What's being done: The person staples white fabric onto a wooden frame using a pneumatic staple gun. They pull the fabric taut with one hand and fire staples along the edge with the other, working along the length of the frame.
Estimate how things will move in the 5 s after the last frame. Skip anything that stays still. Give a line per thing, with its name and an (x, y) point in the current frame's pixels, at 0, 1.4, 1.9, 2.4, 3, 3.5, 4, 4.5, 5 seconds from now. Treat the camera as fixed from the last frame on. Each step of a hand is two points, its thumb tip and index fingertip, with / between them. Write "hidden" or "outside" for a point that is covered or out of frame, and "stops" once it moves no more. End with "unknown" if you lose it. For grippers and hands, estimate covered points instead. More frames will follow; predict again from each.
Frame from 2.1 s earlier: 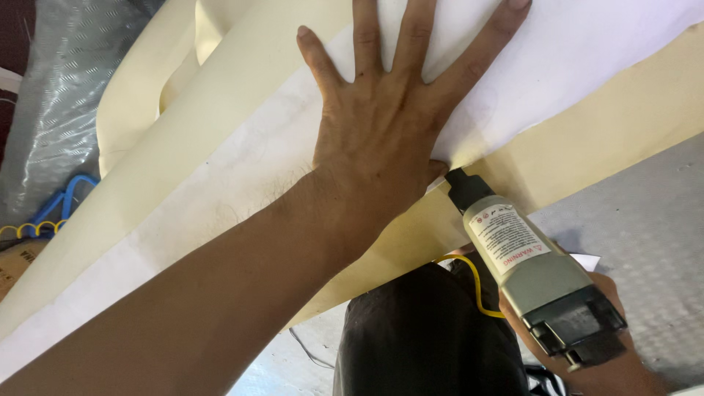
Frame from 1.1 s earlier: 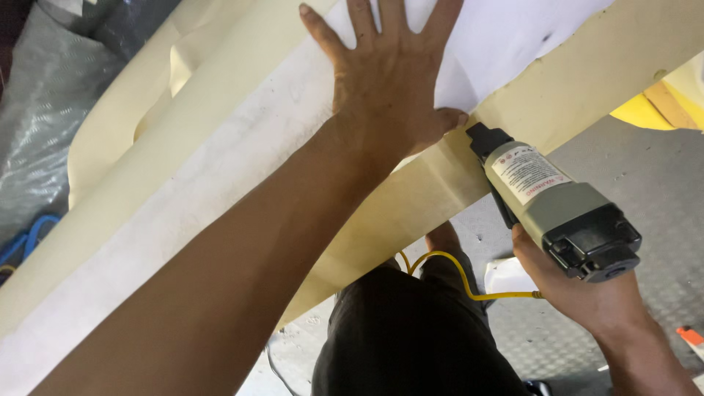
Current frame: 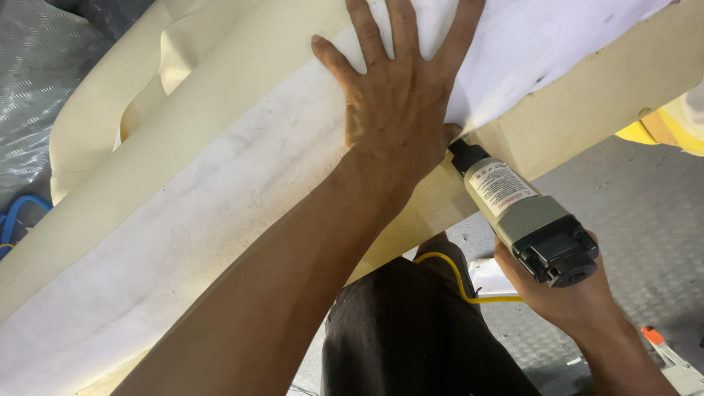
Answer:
pneumatic staple gun: (519, 215) (506, 298) (489, 315) (483, 322) (425, 316) (405, 306) (393, 283) (398, 284) (414, 277)
white fabric: (308, 137) (289, 197) hidden hidden (321, 184) (327, 189) (347, 182) stops
left hand: (443, 130)/outside (320, 244)/(277, 161) unknown
right hand: (496, 255)/(503, 242) (476, 323)/(485, 324) (468, 343)/(478, 345) (449, 341)/(456, 342) (390, 335)/(396, 345) (374, 329)/(381, 306) (373, 316)/(385, 304) (384, 318)/(403, 289) (398, 311)/(414, 291)

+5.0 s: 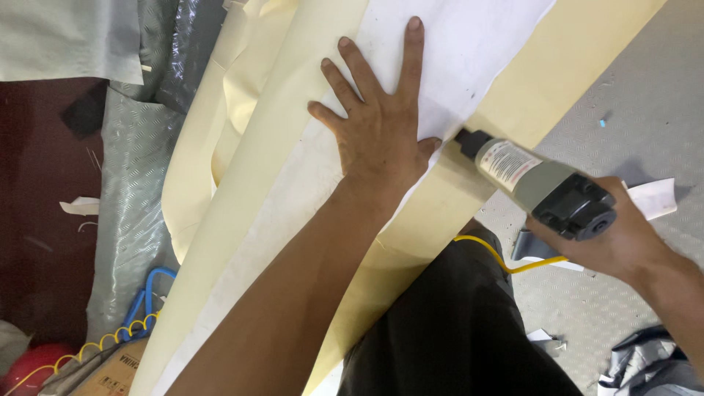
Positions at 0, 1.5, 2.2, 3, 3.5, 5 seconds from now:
pneumatic staple gun: (531, 183) (529, 147) (529, 149) (482, 232) (480, 222) (469, 243)
white fabric: (435, 88) (423, 70) (429, 71) (392, 116) (395, 120) (384, 142)
left hand: (433, 146)/(412, 25) (441, 112)/(391, 9) (444, 113)/(395, 12) (408, 177)/(389, 65) (400, 176)/(391, 70) (393, 210)/(378, 107)
right hand: (528, 222)/(537, 198) (528, 201)/(545, 191) (530, 190)/(544, 172) (472, 267)/(483, 228) (471, 259)/(483, 218) (455, 278)/(471, 258)

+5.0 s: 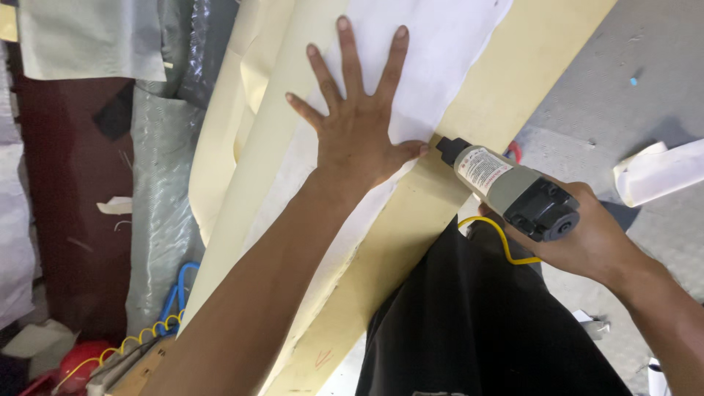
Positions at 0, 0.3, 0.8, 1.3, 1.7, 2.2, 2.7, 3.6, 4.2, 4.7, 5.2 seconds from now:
pneumatic staple gun: (506, 187) (496, 190) (483, 189) (488, 188) (489, 185) (533, 205) (558, 247) (618, 266) (540, 298) (477, 304) (473, 321)
white fabric: (407, 93) (404, 102) (411, 105) (421, 102) (420, 101) (406, 59) (341, 98) (341, 98) (327, 121) (332, 140) (334, 154)
left hand: (422, 155)/(402, 35) (414, 149)/(399, 42) (417, 153)/(399, 43) (422, 149)/(404, 36) (421, 150)/(403, 37) (417, 135)/(396, 27) (420, 211)/(406, 176) (380, 345)/(362, 340) (293, 345)/(284, 341) (281, 344)/(279, 334) (293, 337)/(288, 331)
right hand: (494, 224)/(509, 204) (488, 224)/(498, 183) (490, 225)/(489, 183) (492, 225)/(498, 184) (486, 222)/(499, 181) (517, 239)/(520, 218) (544, 277)/(546, 267) (594, 299)/(596, 295) (527, 326)/(532, 325) (462, 334)/(472, 321) (454, 344)/(459, 344)

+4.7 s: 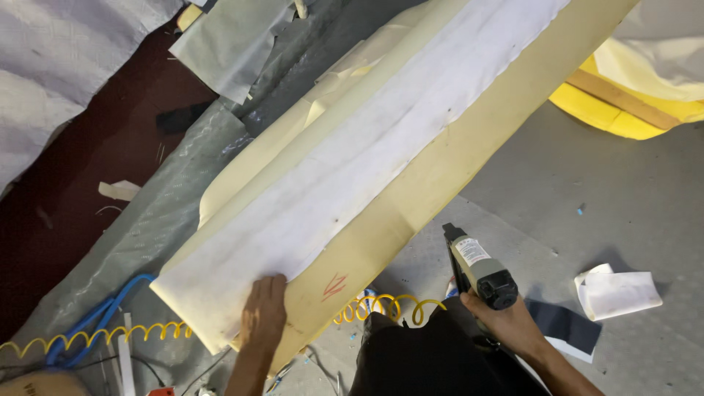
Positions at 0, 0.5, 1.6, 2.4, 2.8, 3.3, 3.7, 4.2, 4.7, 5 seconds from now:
pneumatic staple gun: (477, 270) (477, 272) (447, 258) (378, 318) (375, 321) (398, 315) (402, 314) (357, 355) (357, 363) (360, 384)
white fabric: (374, 148) (370, 163) (331, 185) (340, 209) (338, 195) (343, 205) (351, 212) (350, 211) (322, 223) (329, 240)
left hand: (276, 295)/(282, 280) (293, 289)/(292, 278) (252, 343)/(264, 339) (240, 342)/(255, 341) (246, 324)/(256, 330) (268, 325)/(278, 322) (259, 331)/(269, 327) (259, 331)/(266, 327) (209, 311)/(203, 303) (248, 315)/(257, 284)
right hand: (463, 296)/(470, 295) (456, 301)/(460, 305) (441, 295)/(441, 289) (366, 351)/(370, 354) (364, 355)/(369, 359) (391, 347)/(391, 317) (391, 347)/(395, 326) (349, 392)/(360, 391) outside/(359, 394) outside

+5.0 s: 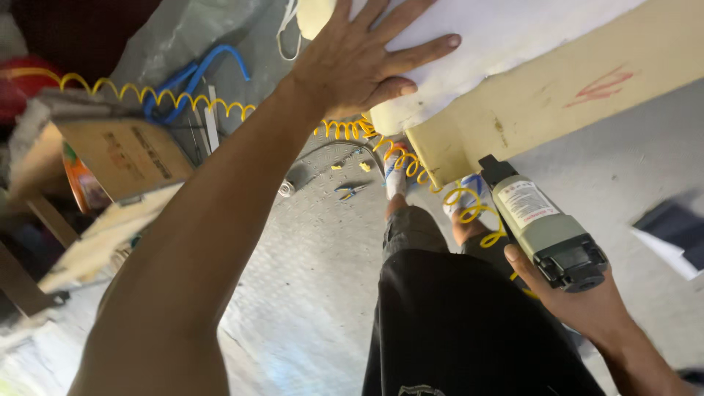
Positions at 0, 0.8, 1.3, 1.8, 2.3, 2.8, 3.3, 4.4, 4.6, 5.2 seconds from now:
pneumatic staple gun: (539, 225) (442, 214) (431, 199) (435, 200) (435, 201) (450, 220) (435, 214) (471, 233) (479, 242) (454, 210)
white fabric: (500, 33) (471, 40) (475, 33) (480, 35) (480, 37) (511, 6) outside outside outside outside
left hand: (417, 93)/(453, 43) (417, 126)/(463, 64) (413, 129)/(461, 70) (411, 130)/(461, 75) (413, 128)/(457, 73) (447, 112)/(495, 29) (431, 101)/(524, 3) (444, 90)/(447, 88) (433, 98)/(427, 93) (446, 89)/(440, 92)
right hand: (512, 257)/(525, 241) (432, 244)/(461, 186) (430, 231)/(450, 177) (433, 225)/(449, 182) (436, 228)/(453, 190) (442, 247)/(467, 201) (429, 249)/(461, 195) (470, 265)/(494, 206) (478, 277)/(500, 218) (459, 242)/(483, 185)

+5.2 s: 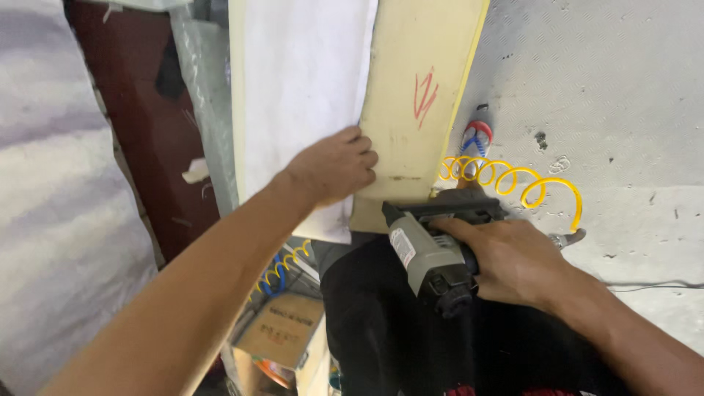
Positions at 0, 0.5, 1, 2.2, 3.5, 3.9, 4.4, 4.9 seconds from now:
pneumatic staple gun: (429, 255) (400, 280) (396, 261) (398, 259) (395, 252) (403, 264) (409, 276) (403, 273)
white fabric: (303, 88) (310, 56) (317, 79) (311, 80) (318, 74) (315, 67) (310, 57) (305, 45)
left hand: (351, 179)/(352, 182) (359, 189)/(358, 189) (365, 176)/(362, 183) (366, 183)/(363, 190) (369, 180)/(365, 186) (369, 176)/(367, 182) (368, 168)/(363, 176) (357, 176)/(353, 184)
right hand: (457, 275)/(433, 216) (427, 314)/(426, 248) (423, 290)/(417, 230) (428, 290)/(416, 234) (417, 281)/(419, 239) (425, 295)/(420, 234) (428, 309)/(426, 243) (431, 304)/(424, 233)

